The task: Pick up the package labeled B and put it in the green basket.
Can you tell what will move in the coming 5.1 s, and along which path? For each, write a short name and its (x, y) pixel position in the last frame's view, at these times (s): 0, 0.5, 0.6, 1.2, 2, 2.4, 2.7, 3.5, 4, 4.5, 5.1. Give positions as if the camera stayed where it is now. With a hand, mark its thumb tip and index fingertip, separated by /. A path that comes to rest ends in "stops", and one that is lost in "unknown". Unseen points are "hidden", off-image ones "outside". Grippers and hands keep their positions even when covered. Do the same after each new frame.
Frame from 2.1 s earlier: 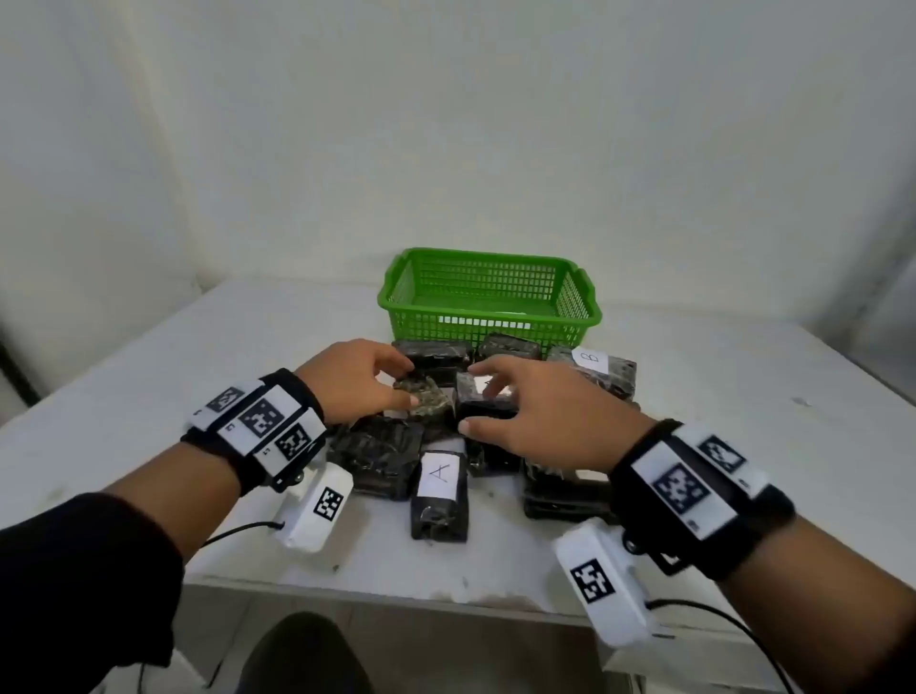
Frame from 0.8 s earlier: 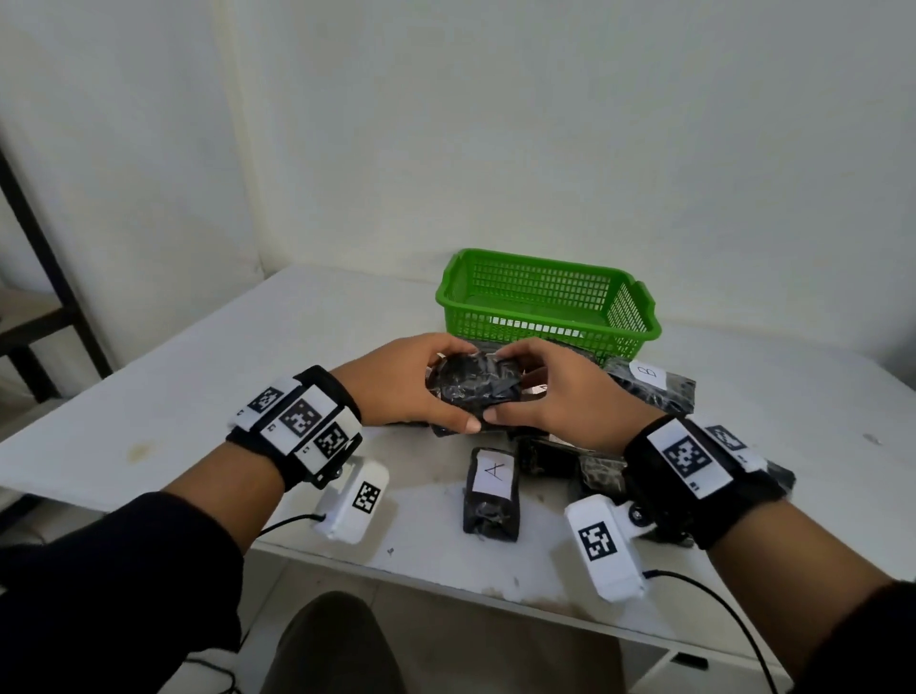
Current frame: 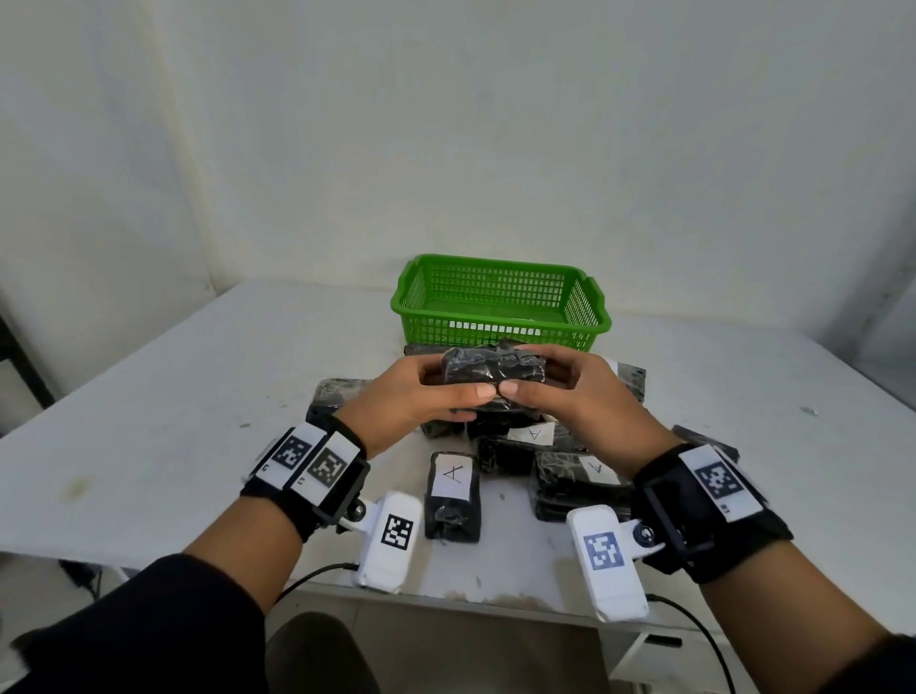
black wrapped package labeled B: (494, 372) (497, 369) (497, 368) (496, 371) (498, 384) (500, 386) (498, 375) (503, 370) (501, 371) (502, 377) (505, 392)
left hand: (491, 395)/(494, 373) (499, 393)/(494, 364) (496, 393)/(491, 364) (491, 424)/(480, 335) (487, 379)/(481, 359) (492, 394)/(471, 368) (483, 397)/(477, 353) (487, 386)/(485, 352) (489, 397)/(489, 353) (493, 425)/(480, 336) (492, 384)/(489, 358)
right hand: (498, 392)/(510, 351) (513, 387)/(514, 347) (514, 395)/(515, 345) (515, 369)/(502, 367) (505, 384)/(510, 361) (509, 397)/(520, 370) (519, 354)/(501, 370) (508, 377)/(513, 349) (502, 396)/(505, 356) (507, 370)/(499, 361) (510, 366)/(506, 363)

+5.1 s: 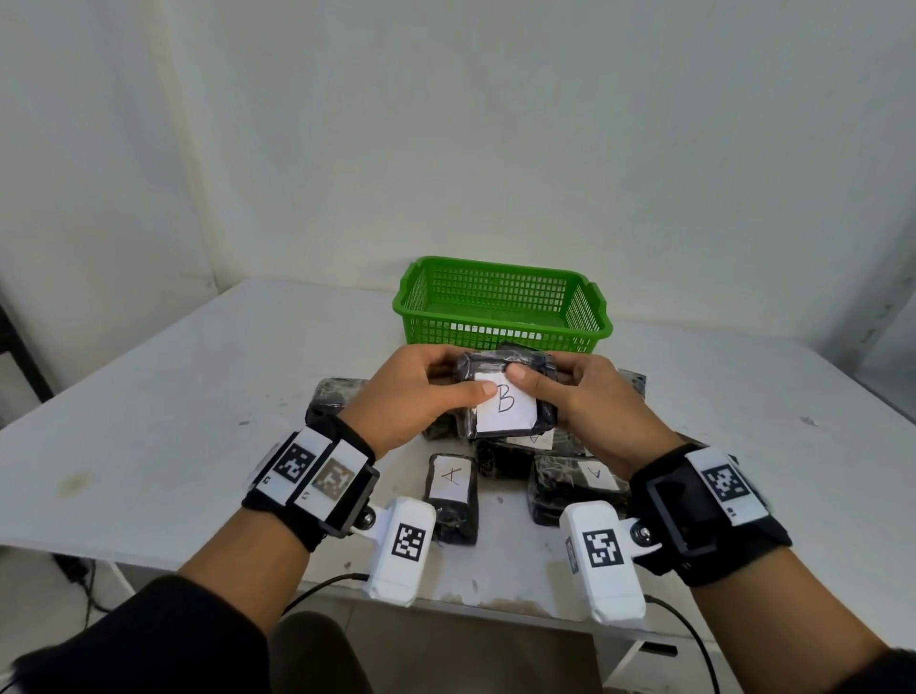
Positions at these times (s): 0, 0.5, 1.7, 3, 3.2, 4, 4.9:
black wrapped package labeled B: (505, 395) (494, 384) (494, 369) (500, 370) (500, 373) (494, 372) (507, 369)
left hand: (493, 387)/(490, 361) (476, 376)/(478, 349) (484, 397)/(468, 344) (490, 392)/(479, 340) (484, 423)/(477, 327) (486, 392)/(485, 328) (493, 364)/(489, 347)
right hand: (511, 368)/(507, 365) (503, 386)/(499, 372) (521, 350)/(511, 340) (509, 397)/(508, 350) (514, 359)/(494, 367) (515, 355)/(492, 360) (509, 391)/(502, 359)

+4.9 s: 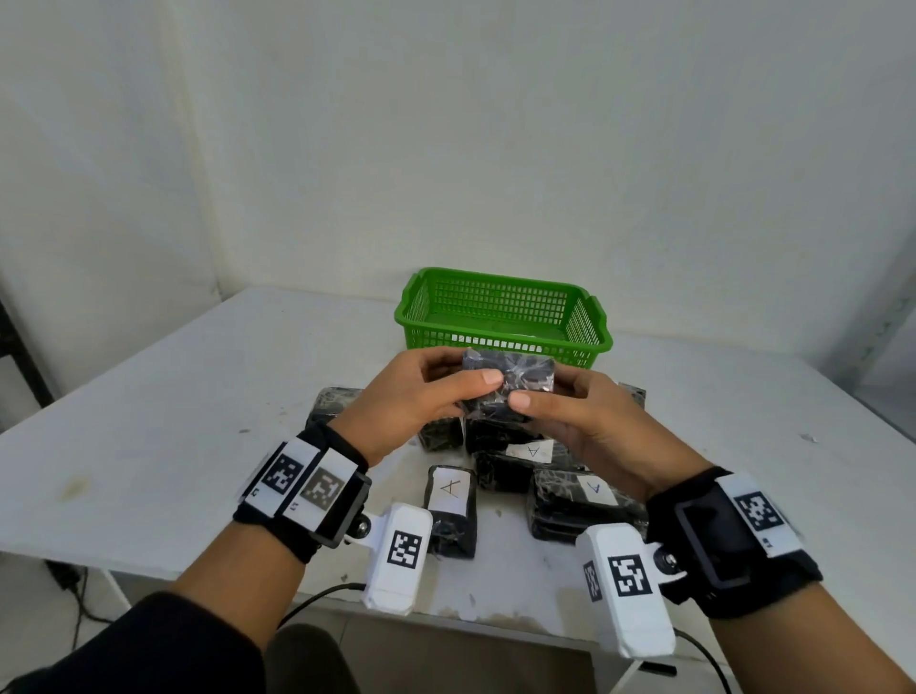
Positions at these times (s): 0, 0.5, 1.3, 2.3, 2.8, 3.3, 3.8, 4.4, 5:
black wrapped package labeled B: (508, 382) (505, 381) (510, 386) (509, 354) (493, 280) (466, 289) (452, 308) stops
left hand: (494, 377)/(490, 360) (492, 372)/(499, 369) (498, 410)/(493, 338) (473, 280)/(475, 320) (433, 251)/(423, 260) (429, 268)/(425, 267) (418, 299)/(410, 295) (428, 296)/(417, 292) (424, 210)/(408, 222)
right hand: (510, 405)/(502, 372) (512, 379)/(502, 366) (522, 369)/(499, 371) (514, 324)/(503, 352) (496, 265)/(492, 274) (464, 279)/(469, 291) (456, 299)/(463, 305) (451, 301)/(464, 306) (465, 232)/(489, 239)

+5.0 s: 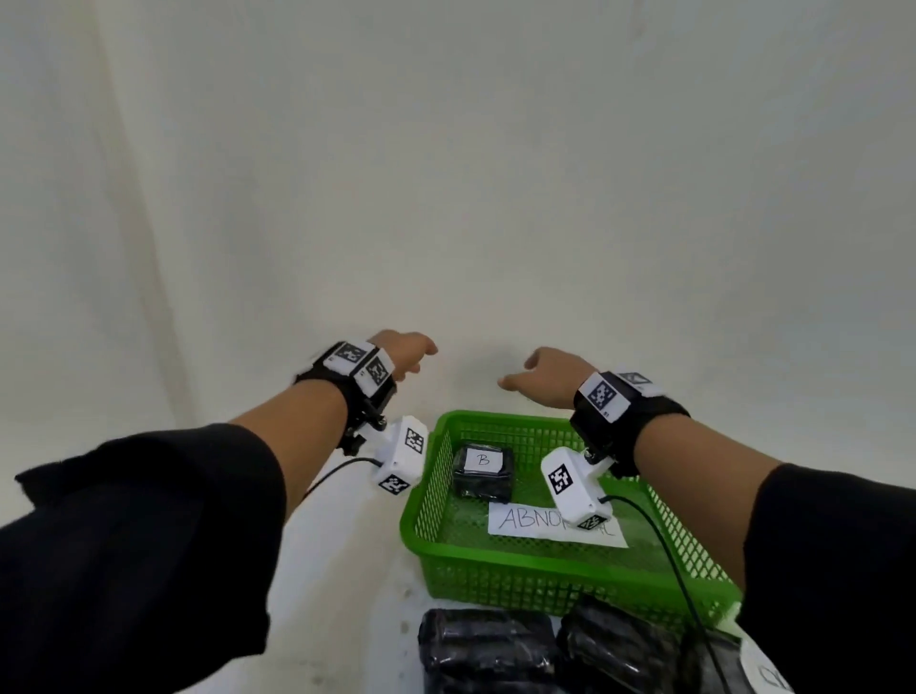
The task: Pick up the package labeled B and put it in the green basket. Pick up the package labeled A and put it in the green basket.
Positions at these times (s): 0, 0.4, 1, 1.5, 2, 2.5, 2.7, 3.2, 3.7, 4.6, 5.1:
mottled olive wrapped package labeled A: outside outside outside outside outside (533, 679) (565, 662) (587, 677) (584, 659) (590, 682) (579, 677)
left hand: (440, 351)/(419, 364) (454, 397)/(414, 343) outside/(339, 600) outside outside outside/(553, 682) outside outside outside outside outside
right hand: (498, 379)/(530, 379) (462, 428)/(509, 351) outside/(467, 605) outside outside outside outside outside outside outside outside

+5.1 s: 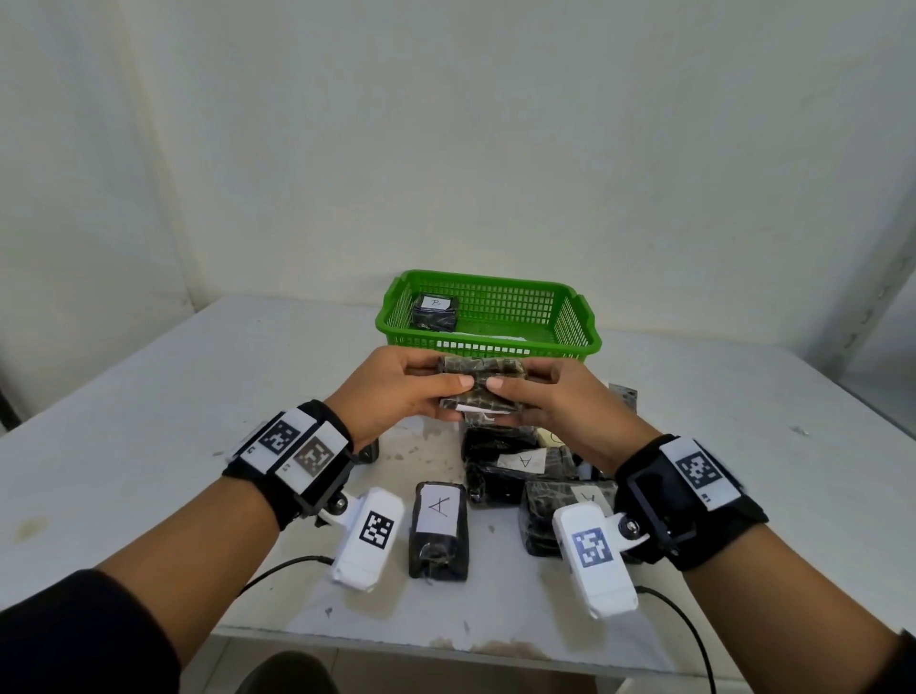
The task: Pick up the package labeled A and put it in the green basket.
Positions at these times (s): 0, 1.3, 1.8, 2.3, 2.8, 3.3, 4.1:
left hand: (469, 383)/(476, 365) (468, 390)/(472, 375) (469, 390)/(470, 373) (471, 416)/(470, 364) (470, 402)/(471, 380) (460, 404)/(462, 378) (477, 391)/(479, 372)

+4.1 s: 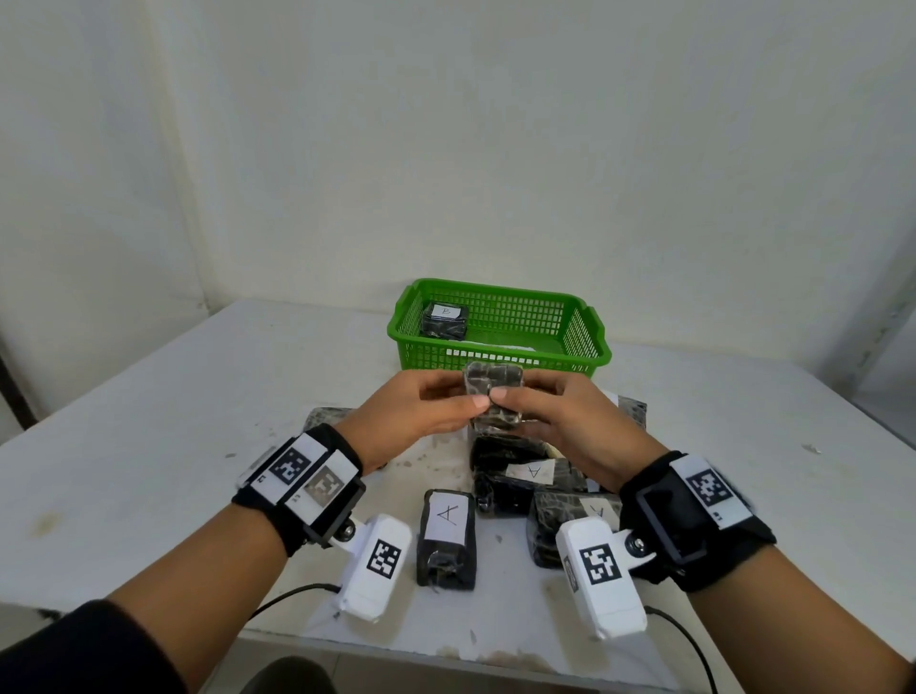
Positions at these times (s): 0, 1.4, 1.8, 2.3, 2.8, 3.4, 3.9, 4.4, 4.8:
mottled olive wrapped package labeled A: (494, 393) (491, 400) (499, 392) (499, 400) (499, 414) (512, 369) (506, 312) (501, 290) (490, 320)
left hand: (489, 400)/(490, 381) (485, 402)/(484, 365) (499, 410)/(489, 364) (492, 401)/(482, 366) (491, 450)/(515, 358) (495, 363)/(501, 356) (458, 267)/(453, 277) (432, 275)/(426, 277) (418, 307)/(411, 300)
right hand: (492, 392)/(490, 385) (494, 417)/(506, 365) (508, 382)/(494, 384) (511, 389)/(500, 379) (494, 392)/(490, 397) (514, 347)/(502, 356) (504, 291)/(506, 303) (498, 279)/(503, 292) (498, 313)/(510, 316)

